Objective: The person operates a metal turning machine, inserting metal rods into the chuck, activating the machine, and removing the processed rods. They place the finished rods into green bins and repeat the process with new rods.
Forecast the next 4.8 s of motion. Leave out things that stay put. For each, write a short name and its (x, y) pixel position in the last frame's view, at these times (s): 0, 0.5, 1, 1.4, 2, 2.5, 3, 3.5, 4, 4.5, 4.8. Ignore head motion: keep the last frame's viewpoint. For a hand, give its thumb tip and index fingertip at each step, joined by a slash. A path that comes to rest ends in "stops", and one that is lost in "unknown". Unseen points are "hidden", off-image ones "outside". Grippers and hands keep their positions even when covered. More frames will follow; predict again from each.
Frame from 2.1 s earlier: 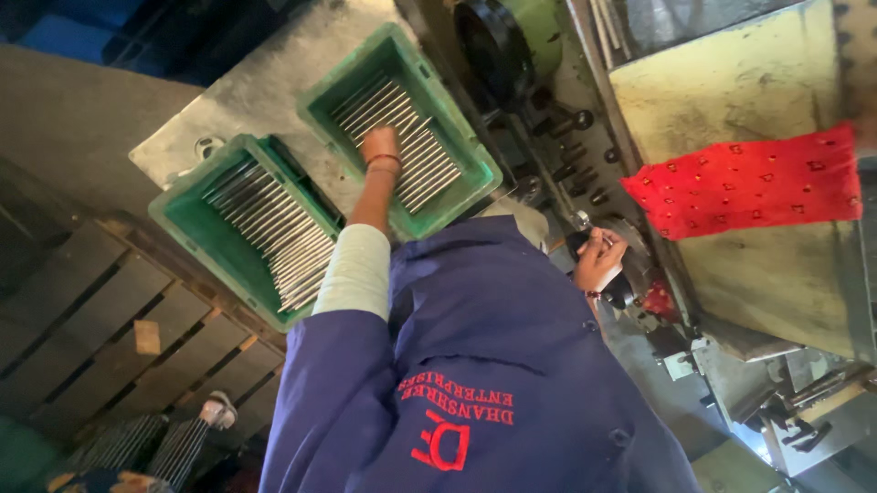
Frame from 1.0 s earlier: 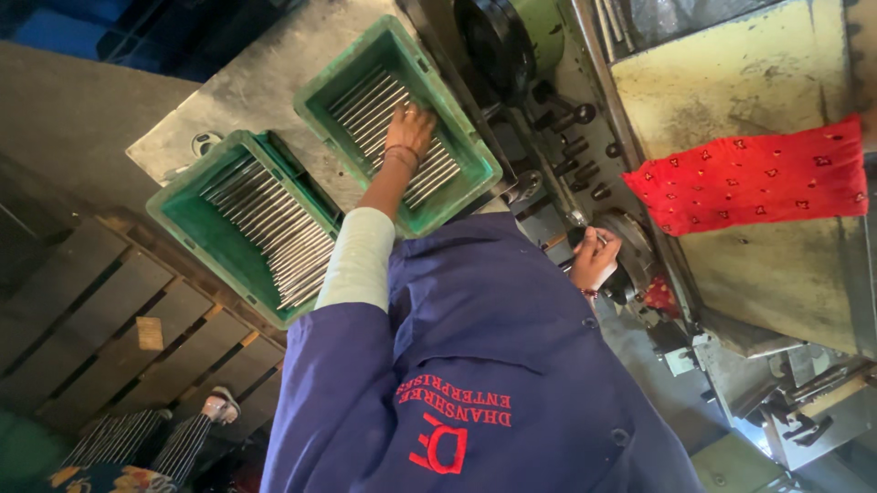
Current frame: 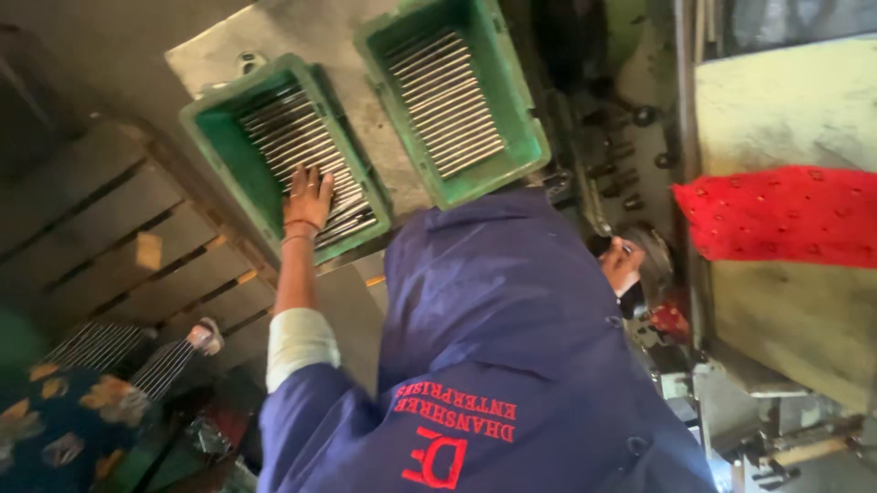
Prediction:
steel rod: hidden (320, 212) (474, 158) (592, 211) (592, 205) (598, 207) (569, 237) (693, 241) (821, 260) outside outside
small metal driving dog clamp: (606, 233) (592, 242) (650, 168) (688, 172) (622, 199) (647, 198) (663, 204) (745, 251) (864, 271) outside outside
left hand: (332, 179)/(316, 166) (334, 197)/(326, 193) (519, 98)/(536, 94) (676, 172)/(700, 150) (622, 204)/(641, 195) (622, 180)/(633, 165) (632, 194)/(650, 177) (759, 278)/(739, 249) outside/(862, 270) outside outside
right hand: (620, 233)/(624, 240) (602, 241)/(608, 248) (663, 196)/(673, 197) (693, 210)/(704, 207) (649, 196)/(617, 220) (686, 249)/(671, 242) (685, 237)/(706, 251) (775, 304)/(757, 294) outside/(846, 307) outside (873, 490)/(862, 479)

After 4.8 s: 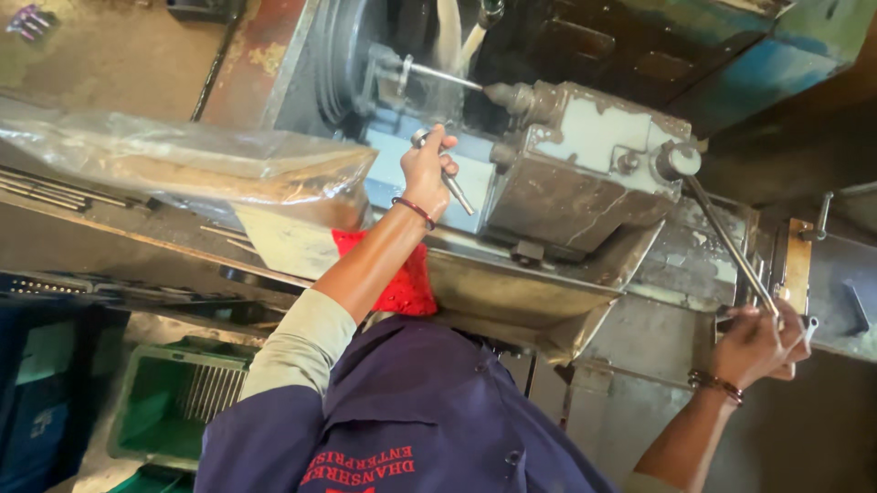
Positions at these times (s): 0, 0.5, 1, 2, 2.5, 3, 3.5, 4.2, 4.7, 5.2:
steel rod: (447, 178) (445, 116) (439, 110) (436, 84) (444, 81) (444, 73) (463, 76) stops
steel rod: (443, 75) (443, 75) (435, 93) (435, 102) (439, 102) (440, 93) (443, 98) (346, 312) (304, 343) (309, 346)
small metal driving dog clamp: (422, 138) (414, 101) (412, 85) (411, 68) (412, 68) (411, 59) (434, 69) stops
small metal driving dog clamp: (406, 68) (406, 68) (413, 72) (400, 92) (402, 91) (399, 83) (416, 76) (355, 301) (302, 333) (306, 334)
long steel tailstock lever: (730, 244) (725, 238) (700, 233) (706, 233) (695, 235) (705, 228) (757, 260) stops
left hand: (438, 129)/(438, 136) (424, 80)/(432, 91) (436, 79)/(430, 77) (423, 74)/(425, 74) (420, 68)/(422, 69) (419, 72)/(424, 72) (426, 61)/(438, 74) (349, 304)/(354, 277) (318, 332)/(304, 320) (328, 325)/(303, 317)
right hand: (749, 320)/(737, 317) (715, 289)/(716, 299) (692, 278)/(703, 288) (698, 280)/(709, 285) (682, 278)/(693, 297) (747, 302)/(732, 302) (608, 373)/(585, 375) (599, 377)/(581, 374) (392, 352)/(384, 347) (336, 313)/(323, 326)

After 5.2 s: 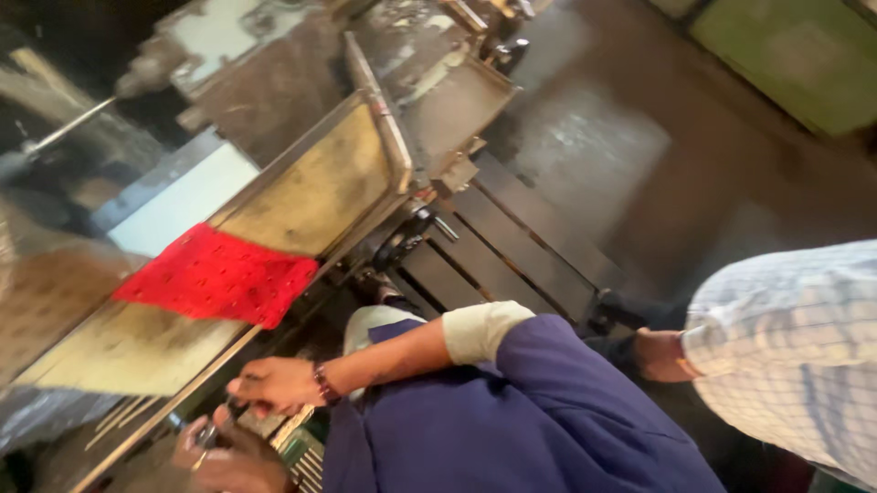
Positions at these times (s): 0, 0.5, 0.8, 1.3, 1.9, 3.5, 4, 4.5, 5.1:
steel rod: (206, 438) (196, 447) (191, 452) (253, 485) outside hidden hidden hidden hidden
small metal driving dog clamp: (210, 433) (200, 439) (196, 445) (216, 417) (236, 391) (217, 439) outside outside outside
left hand: (221, 405)/(201, 427) (211, 430)/(203, 431) (199, 444)/(190, 442) (225, 471)/(222, 453) outside/(273, 492) outside outside outside outside
right hand: (230, 389)/(242, 407) (224, 388)/(235, 407) (218, 401)/(234, 408) (239, 448)/(233, 457) (231, 382)/(236, 367) (215, 426)/(213, 412) outside outside outside

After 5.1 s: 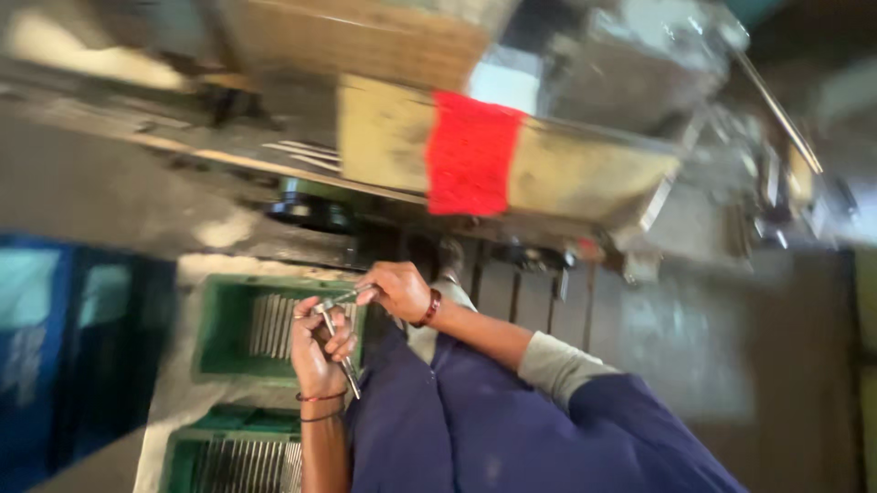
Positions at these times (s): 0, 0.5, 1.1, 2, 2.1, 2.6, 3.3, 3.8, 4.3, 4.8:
steel rod: (341, 352) (363, 313) (363, 324) (353, 360) (352, 360) (364, 363) (361, 362) (349, 369) (345, 371) (351, 358)
small metal driving dog clamp: (327, 305) (351, 271) (350, 280) (309, 335) (308, 340) (325, 341) (318, 341) (312, 343) (307, 343) (312, 328)
left hand: (313, 314)/(311, 298) (340, 277)/(343, 263) (337, 284)/(339, 271) (308, 339)/(303, 327) (310, 339)/(308, 329) (327, 334)/(328, 326) (314, 338)/(315, 328) (310, 334)/(310, 328) (301, 338)/(301, 335) (302, 327)/(302, 323)
right hand: (365, 288)/(363, 282) (622, 256)/(618, 260) (637, 256)/(619, 267) (322, 313)/(325, 313) (320, 319)/(321, 318) (338, 331)/(327, 331) (333, 329)/(326, 331) (335, 333)/(325, 335) (331, 325)/(322, 326) (339, 309)/(331, 312)

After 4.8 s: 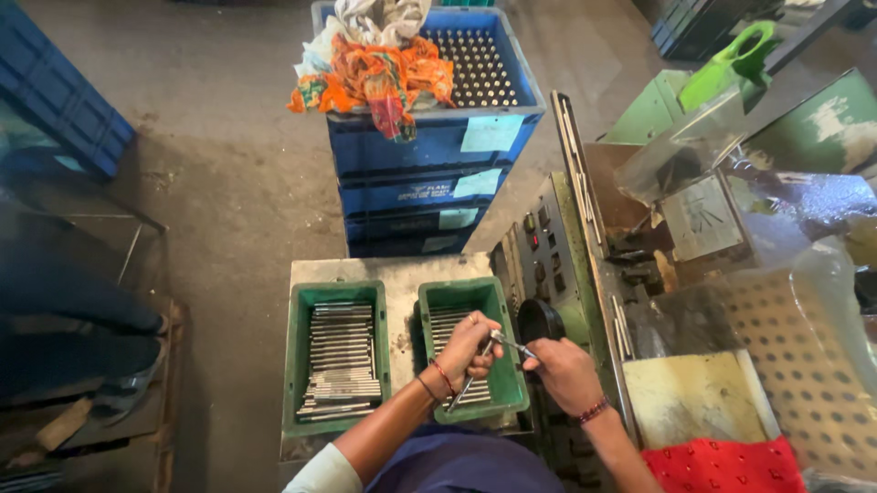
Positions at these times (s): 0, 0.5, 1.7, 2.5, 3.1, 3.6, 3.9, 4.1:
steel rod: (471, 374) (493, 374) (491, 355) (495, 363) (500, 373) (500, 371) (470, 371) (432, 364)
small metal driving dog clamp: (499, 337) (514, 333) (503, 327) (516, 335) (506, 362) (507, 355) (467, 333) (432, 338)
left hand: (488, 326)/(493, 326) (503, 323)/(504, 319) (524, 327)/(515, 328) (535, 342)/(525, 345) (527, 364)/(517, 365) (527, 351)/(516, 353) (479, 319)/(473, 335) (453, 325)/(443, 327)
right hand: (530, 358)/(529, 352) (543, 343)/(538, 343) (556, 348)/(542, 354) (548, 357)/(546, 356) (542, 382)/(538, 376) (537, 358)/(537, 364) (588, 311)/(583, 317) (640, 282)/(623, 287)

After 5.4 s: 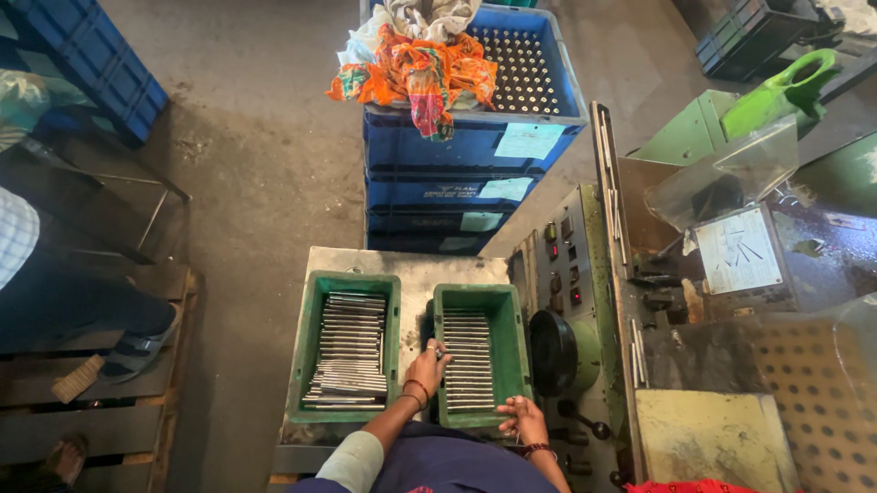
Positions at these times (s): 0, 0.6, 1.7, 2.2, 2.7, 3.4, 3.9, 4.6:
steel rod: (436, 370) (436, 360) (437, 363) (440, 365) (437, 358) (545, 422) outside (770, 464)
small metal driving dog clamp: (438, 352) (440, 344) (442, 350) (444, 352) (443, 344) (573, 396) outside (765, 430)
left hand: (450, 355)/(440, 348) (454, 351)/(444, 342) (455, 353)/(447, 345) (454, 350)/(446, 343) (453, 346)/(444, 338) (579, 411)/(578, 399) outside (807, 454)/(790, 443)
right hand: (517, 388)/(504, 393) (522, 367)/(514, 369) (493, 399)/(490, 395) (490, 400)/(490, 396) (496, 397)/(496, 396) outside outside outside

